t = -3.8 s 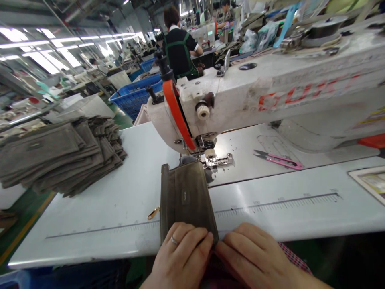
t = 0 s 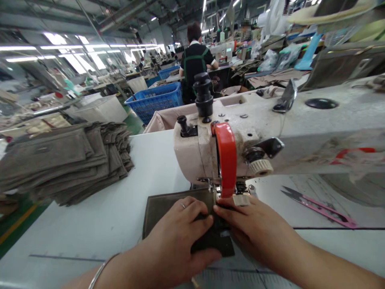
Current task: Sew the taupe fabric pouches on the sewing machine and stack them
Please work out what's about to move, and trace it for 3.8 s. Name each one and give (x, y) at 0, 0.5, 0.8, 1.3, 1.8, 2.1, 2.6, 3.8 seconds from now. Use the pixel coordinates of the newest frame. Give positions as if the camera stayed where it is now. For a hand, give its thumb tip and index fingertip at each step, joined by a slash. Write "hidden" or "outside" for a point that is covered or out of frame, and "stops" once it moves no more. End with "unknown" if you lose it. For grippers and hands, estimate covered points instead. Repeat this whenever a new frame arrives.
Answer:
taupe zip pouch: (177, 215) (177, 220) (177, 218) (177, 216) (177, 198) (176, 192) (177, 192) (177, 181)
left hand: (218, 257)/(216, 225) (214, 255)/(225, 236) (210, 248)/(220, 236) (212, 248)/(223, 233) (211, 218)/(220, 207) (209, 209)/(215, 200) (214, 209)/(218, 205) (211, 196)/(215, 196)
right hand: (231, 219)/(215, 210) (234, 222)/(218, 221) (236, 225)/(226, 229) (234, 232)/(218, 226) (237, 216)/(219, 207) (237, 212)/(227, 206) (231, 211)/(219, 208) (230, 200)/(219, 198)

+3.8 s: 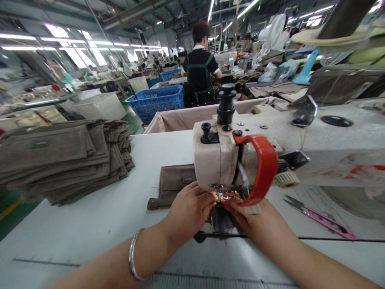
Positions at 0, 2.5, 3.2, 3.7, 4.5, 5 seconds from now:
taupe zip pouch: (42, 147) (115, 205) outside outside outside (190, 216)
left hand: (215, 201)/(219, 202) (114, 210)/(122, 201) (177, 278)/(185, 252) outside (187, 255)/(181, 251) (209, 191)/(210, 184)

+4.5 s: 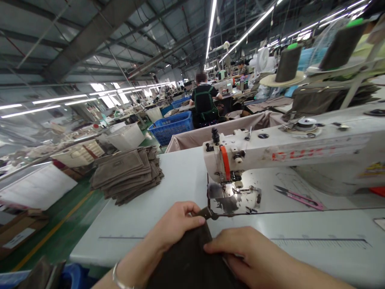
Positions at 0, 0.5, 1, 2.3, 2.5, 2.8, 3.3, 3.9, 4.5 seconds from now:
taupe zip pouch: (188, 258) (207, 208) (203, 204) (200, 201) (202, 200) (201, 199) (200, 196) (202, 191) (201, 192)
left hand: (207, 220)/(204, 221) (219, 188)/(220, 184) (220, 199)/(228, 194) (227, 216)/(229, 200) (227, 222)/(231, 208) (222, 209)/(229, 200) (228, 211)/(234, 205) (224, 210)/(231, 209) (227, 208)/(232, 209)
right hand: (224, 252)/(206, 253) (233, 207)/(227, 208) (235, 209)/(226, 207) (248, 209)/(233, 209) (253, 203)/(242, 198) (240, 212)/(233, 215) (237, 223)/(231, 225) (240, 215)/(234, 218) (243, 213)/(237, 218)

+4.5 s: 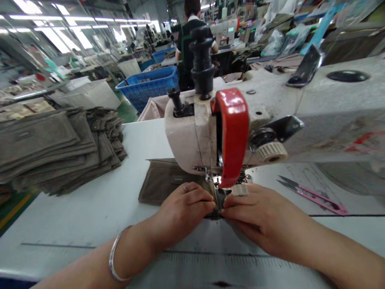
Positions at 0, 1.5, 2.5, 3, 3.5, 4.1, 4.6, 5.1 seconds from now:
taupe zip pouch: (174, 184) (171, 162) (194, 229) (183, 222) (191, 224) (192, 226) (192, 225) (189, 224)
left hand: (209, 208)/(218, 209) (205, 180)/(210, 179) (198, 205)/(201, 192) (165, 202)/(181, 209) outside/(227, 277) outside/(230, 288) outside outside
right hand: (232, 218)/(224, 224) (224, 200)/(214, 191) (225, 214)/(216, 210) (222, 211)/(206, 200) outside outside outside outside

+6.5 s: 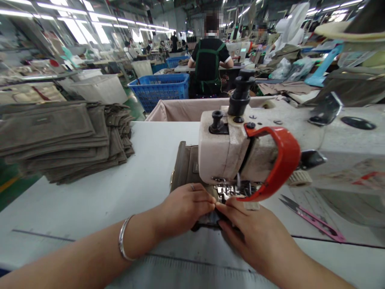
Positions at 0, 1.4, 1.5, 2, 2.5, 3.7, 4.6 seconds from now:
taupe zip pouch: (189, 173) (176, 214) (177, 214) (176, 216) (175, 215) (178, 198) (181, 174)
left hand: (212, 211)/(218, 210) (211, 256)/(220, 228) (211, 252)/(220, 230) (206, 245)/(216, 237) (206, 244)/(215, 237) (216, 233)/(226, 223) (206, 203)/(212, 201)
right hand: (226, 220)/(216, 206) (233, 219)/(218, 211) (234, 222)/(218, 216) (232, 220)/(217, 213) (227, 231)/(216, 224) (233, 218)/(218, 210) (237, 203)/(235, 205)

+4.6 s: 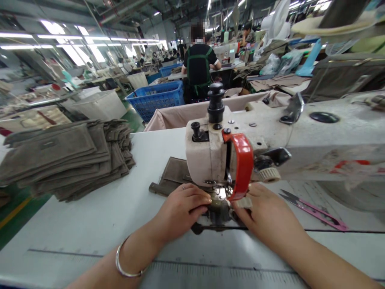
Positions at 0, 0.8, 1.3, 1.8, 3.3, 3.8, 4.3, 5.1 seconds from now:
taupe zip pouch: (48, 148) (48, 148) (48, 148) (48, 148) (48, 148) (49, 144) outside (129, 236)
left hand: (207, 205)/(212, 203) (214, 201)/(220, 202) (212, 196)/(215, 198) (212, 195)/(215, 196) outside (81, 158)/(77, 148) (38, 149)/(48, 147) (160, 235)/(173, 218)
right hand: (237, 202)/(236, 204) (228, 205)/(220, 204) (228, 201)/(220, 200) (227, 200)/(221, 199) unknown

